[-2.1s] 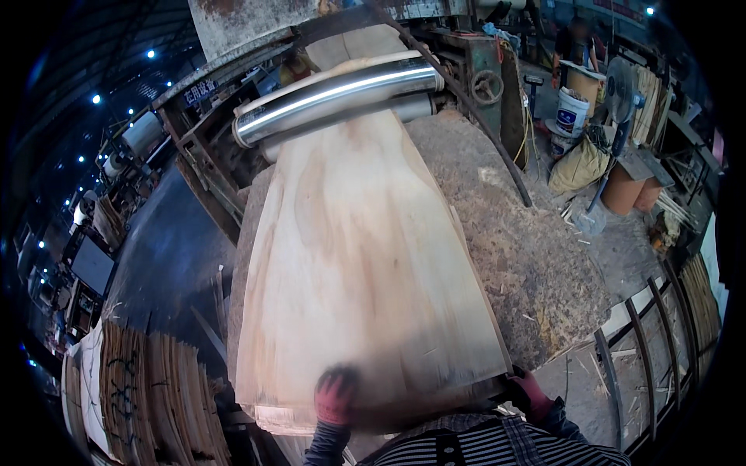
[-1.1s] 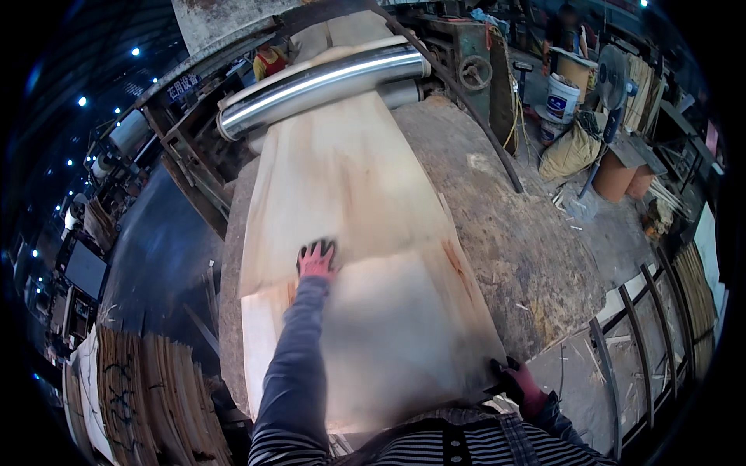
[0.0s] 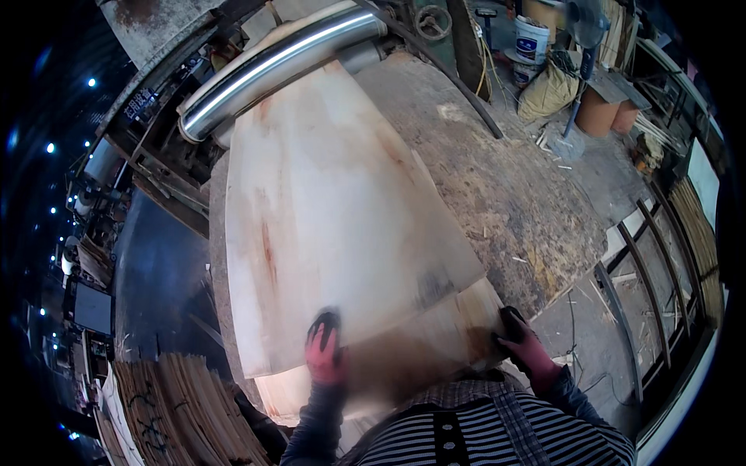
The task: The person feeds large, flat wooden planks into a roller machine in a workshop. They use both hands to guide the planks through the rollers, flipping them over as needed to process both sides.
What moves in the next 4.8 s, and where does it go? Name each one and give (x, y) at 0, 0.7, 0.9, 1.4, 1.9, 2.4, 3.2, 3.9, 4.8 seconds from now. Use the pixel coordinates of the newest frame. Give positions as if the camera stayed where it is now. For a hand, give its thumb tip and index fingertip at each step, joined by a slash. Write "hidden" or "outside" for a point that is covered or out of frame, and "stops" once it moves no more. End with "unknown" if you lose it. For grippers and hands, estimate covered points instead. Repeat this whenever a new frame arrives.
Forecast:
pale veneer sheet with reddish marks: (332, 204) (320, 162) (298, 146) (224, 199) hidden hidden hidden hidden hidden
pale veneer sheet with orange-stained end: (396, 361) (396, 361) (396, 361) (285, 315) (253, 342) (237, 321) (221, 194) hidden hidden
knotty veneer sheet with ragged end: hidden hidden hidden hidden hidden hidden (294, 308) (273, 328) (226, 197)
left hand: (345, 349)/(333, 329) (350, 267)/(340, 244) (344, 247)/(322, 221) (286, 393)/(273, 387) (268, 400)/(256, 385) (264, 409)/(244, 381) (278, 393)/(276, 384) (302, 402)/(284, 389) (271, 405)/(269, 394)
right hand: (496, 343)/(506, 311) (505, 347)/(510, 314) (506, 346)/(510, 313) (415, 387)/(422, 362) (343, 410)/(327, 377) (356, 404)/(340, 382) (302, 356)/(290, 320) (362, 464)/(344, 448) (292, 350)/(282, 314)

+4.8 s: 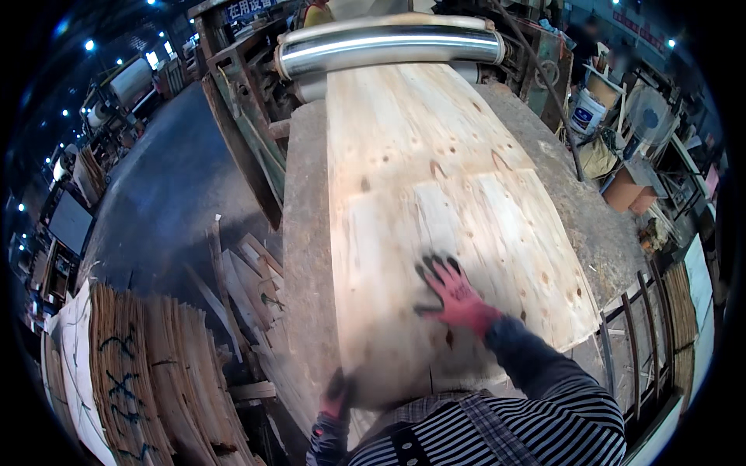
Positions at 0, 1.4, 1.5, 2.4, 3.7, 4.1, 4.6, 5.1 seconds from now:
knotty veneer sheet: (449, 268) (432, 144) (430, 130) (405, 77) hidden hidden hidden hidden
knotty veneer sheet: hidden (434, 299) (434, 299) (443, 240) (377, 135) hidden hidden hidden
veneer sheet with brown side streaks: hidden hidden hidden hidden (448, 285) (427, 248) (423, 151) (419, 105)
left hand: (351, 382)/(343, 368) (345, 379)/(363, 365) (345, 380)/(365, 362) (356, 373)/(350, 350) (404, 384)/(416, 367) (374, 383)/(359, 367) (358, 370)/(357, 358) (361, 361)/(366, 349)
right hand: (422, 310)/(425, 266) (436, 246)/(438, 214) (426, 255)/(430, 219) (487, 372)/(495, 343) (518, 382)/(529, 360) (508, 376)/(508, 350) (439, 252)/(442, 225) (457, 382)/(453, 340)

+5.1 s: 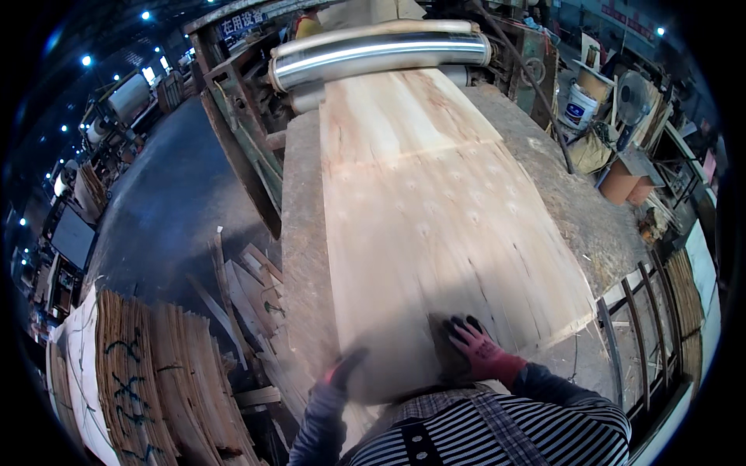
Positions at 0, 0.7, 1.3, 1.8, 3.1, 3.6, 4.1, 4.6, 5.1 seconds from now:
plain beige veneer sheet: (437, 245) (431, 228) (414, 161) (381, 142) hidden hidden hidden hidden hidden
cracked veneer sheet with brown streak: hidden hidden (433, 311) (420, 267) (424, 138) (367, 133) hidden hidden hidden
veneer sheet with dark crack: hidden hidden hidden hidden (436, 305) (444, 263) (415, 239) (411, 170) (411, 100)
left hand: (359, 356)/(363, 345) (347, 371)/(361, 356) (355, 378)/(333, 358) (353, 370)/(340, 356) (364, 368)/(355, 354) (410, 368)/(415, 342) (366, 383)/(354, 365) (368, 375)/(335, 359) (357, 375)/(351, 356)
right hand: (453, 374)/(447, 333) (484, 388)/(487, 363) (433, 247)/(435, 222) (460, 346)/(461, 310) (411, 253)/(413, 223) (483, 384)/(493, 343) (471, 369)/(472, 341) (430, 256)/(433, 236) (454, 347)/(460, 310)

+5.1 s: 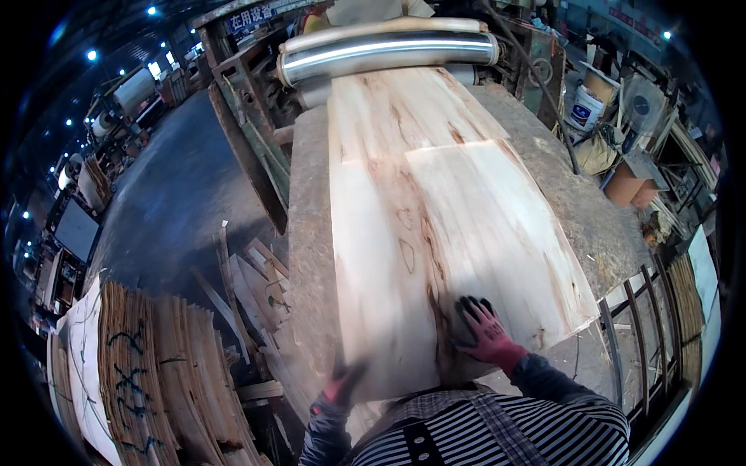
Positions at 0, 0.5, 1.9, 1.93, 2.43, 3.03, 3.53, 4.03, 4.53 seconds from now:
veneer sheet with brown stripe and loop marks: (449, 245) (482, 217) (656, 128) (656, 128) (656, 128) (656, 128) (573, 247) (457, 254) (427, 217)
long dark metal lever: (548, 93) (548, 93) (545, 98) (553, 93) (546, 104) (571, 95) (579, 130) stops
left hand: (364, 368)/(357, 349) (350, 366)/(330, 346) (591, 216)/(582, 214) (596, 215)/(587, 212) (597, 266)/(585, 257) (595, 207)/(577, 200) (453, 361)/(422, 359) (365, 369)/(338, 361) (360, 361)/(357, 345)
right hand: (460, 342)/(467, 305) (561, 262)/(578, 232) (576, 114)/(559, 102) (567, 100)/(550, 89) (557, 112)/(549, 111) (586, 158)/(581, 144) (573, 259)/(578, 230) (533, 307)/(533, 279) (483, 358)/(487, 317)

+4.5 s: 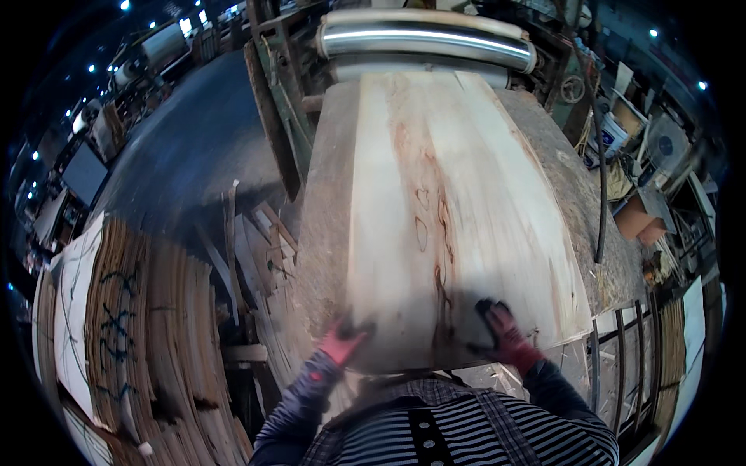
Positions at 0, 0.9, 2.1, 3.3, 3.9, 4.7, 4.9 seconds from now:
veneer sheet with brown stripe and loop marks: (449, 198) (460, 197) (460, 197) (458, 205) (463, 225) (478, 195) (479, 193)
left hand: (357, 331)/(356, 315) (369, 342)/(367, 332) (368, 347)/(356, 329) (356, 341)/(344, 322) (369, 336)/(351, 317) (359, 325)/(367, 322) (360, 329)/(368, 322)
right hand: (477, 349)/(488, 310) (455, 371)/(466, 343) (453, 372)/(466, 344) (540, 322)/(548, 305) (508, 343)/(512, 315) (479, 338)/(480, 311) (477, 339)/(480, 311)

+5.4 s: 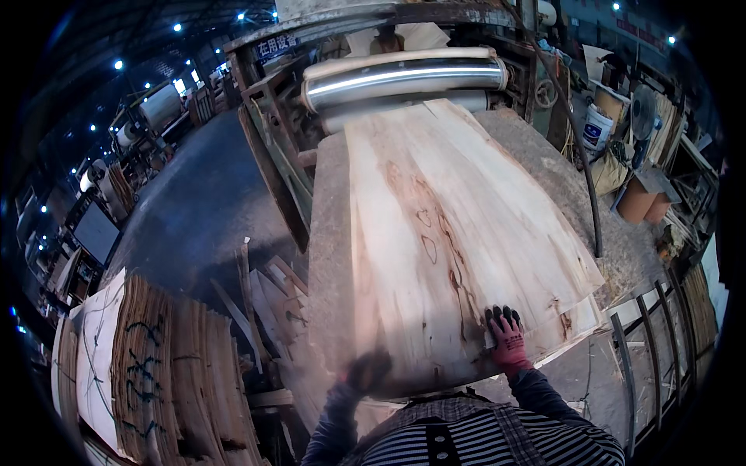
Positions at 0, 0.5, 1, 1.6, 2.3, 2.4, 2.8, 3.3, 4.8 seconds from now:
veneer sheet with brown stripe and loop marks: (455, 221) (450, 215) (449, 190) (447, 194) (440, 185) (436, 188) (437, 156) (392, 140) hidden
veneer sheet with dark brown blemishes: (577, 320) (577, 320) (577, 320) (577, 320) (577, 320) (577, 320) (577, 320) (442, 257) (399, 159)
left hand: (373, 365)/(381, 355) (374, 370)/(375, 358) (373, 360)/(385, 353) (371, 355)/(384, 351) (366, 357)/(382, 353) (362, 358)/(380, 354) (370, 361)/(381, 357) (391, 344)/(401, 336) (374, 367)/(371, 356)
right hand: (490, 349)/(492, 319) (496, 325)/(500, 300) (484, 277)/(487, 258) (442, 312)/(446, 285) (450, 314)/(453, 284) (452, 323)/(452, 290) (445, 252)/(445, 226) (466, 389)/(471, 347) (446, 346)/(445, 309)

